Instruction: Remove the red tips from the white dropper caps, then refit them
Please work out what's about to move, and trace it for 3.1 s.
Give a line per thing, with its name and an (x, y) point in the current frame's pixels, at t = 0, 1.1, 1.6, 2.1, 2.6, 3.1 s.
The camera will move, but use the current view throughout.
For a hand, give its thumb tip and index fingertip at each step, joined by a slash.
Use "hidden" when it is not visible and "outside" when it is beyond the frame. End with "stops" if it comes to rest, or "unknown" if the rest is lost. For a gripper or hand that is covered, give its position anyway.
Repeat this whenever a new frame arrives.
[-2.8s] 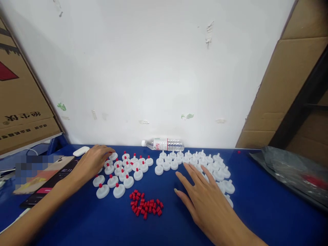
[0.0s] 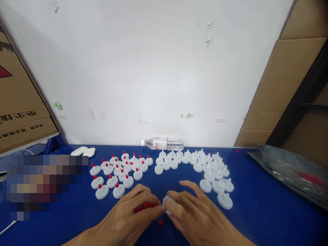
white dropper cap: (167, 203) (166, 211) (167, 220) (162, 220) (164, 224) (165, 227)
small red tip: hidden (155, 212) (153, 220) hidden hidden hidden
left hand: (154, 211)/(169, 212) (152, 211)/(161, 216) (150, 220)/(158, 233) (152, 216)/(155, 226) (156, 219)/(153, 235) (157, 220)/(157, 236)
right hand: (177, 206)/(166, 204) (172, 216)/(163, 216) (169, 227)/(160, 229) (169, 224)/(160, 227) (168, 226)/(167, 239) (170, 227)/(163, 238)

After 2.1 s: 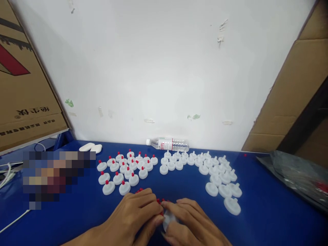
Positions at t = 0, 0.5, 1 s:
white dropper cap: (169, 220) (170, 224) (171, 228)
left hand: (160, 215)/(162, 226) (164, 219)/(159, 235) (164, 220)/(162, 236)
right hand: (176, 225)/(167, 227) (174, 227)/(173, 240) (176, 228)/(169, 238)

